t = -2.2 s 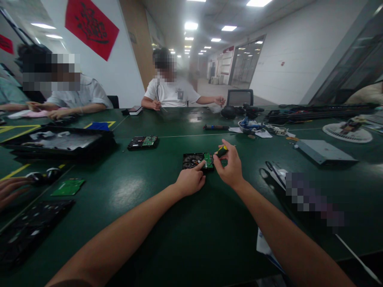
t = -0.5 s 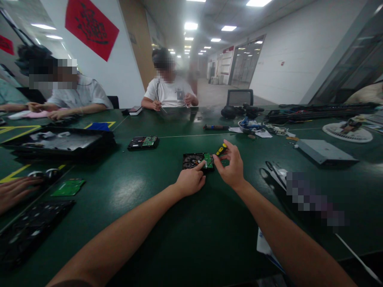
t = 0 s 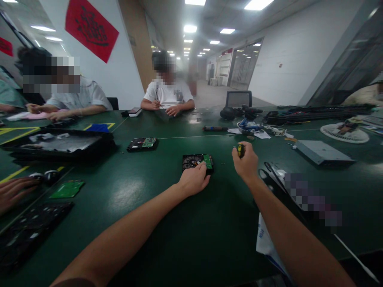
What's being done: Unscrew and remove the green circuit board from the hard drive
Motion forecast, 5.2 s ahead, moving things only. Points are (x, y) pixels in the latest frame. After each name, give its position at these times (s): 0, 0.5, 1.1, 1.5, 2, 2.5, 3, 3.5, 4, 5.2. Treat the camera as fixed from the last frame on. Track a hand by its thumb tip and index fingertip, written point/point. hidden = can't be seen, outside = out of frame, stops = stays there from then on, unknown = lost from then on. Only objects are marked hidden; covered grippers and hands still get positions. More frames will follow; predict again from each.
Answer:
yellow and black screwdriver: (240, 151) (227, 162) (226, 164) (228, 164) hidden hidden hidden (226, 157) (229, 151) (224, 151)
left hand: (209, 176)/(206, 170) (216, 171)/(209, 166) (217, 169)/(211, 164) (213, 172)/(209, 166) (202, 180)/(205, 171) (207, 178)/(206, 167) (206, 178)/(206, 167) (208, 176)/(206, 167) (208, 174)/(207, 166) (204, 176)/(207, 167)
right hand: (235, 149)/(239, 143) (224, 162)/(225, 160) (224, 162)/(224, 163) (226, 162)/(226, 163) (226, 163)/(226, 164) (220, 162)/(220, 163) (210, 166)/(209, 169) (224, 159)/(220, 151) (225, 153)/(228, 143) (219, 156)/(229, 140)

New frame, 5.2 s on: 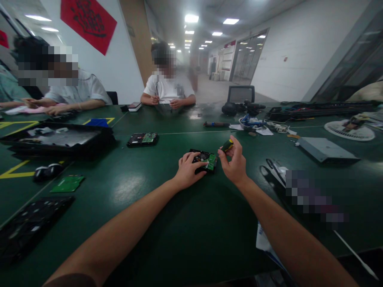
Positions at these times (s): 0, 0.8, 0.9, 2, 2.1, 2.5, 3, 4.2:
right hand: (220, 152)/(231, 136) (217, 151)/(226, 133) (217, 151)/(223, 133) stops

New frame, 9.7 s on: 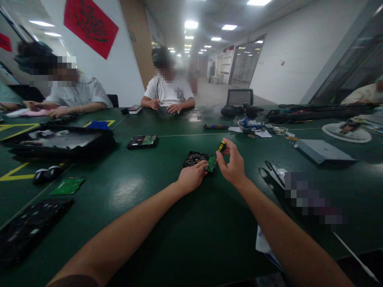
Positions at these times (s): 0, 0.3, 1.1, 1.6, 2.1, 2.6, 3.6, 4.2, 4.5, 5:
right hand: (218, 153)/(223, 139) (217, 153)/(222, 140) (218, 143)/(218, 143) (215, 141)/(215, 143) (215, 141)/(210, 147) (215, 136)/(213, 143) (214, 140)/(218, 143) (213, 140)/(211, 144) (213, 138)/(212, 142) (212, 138)/(212, 140)

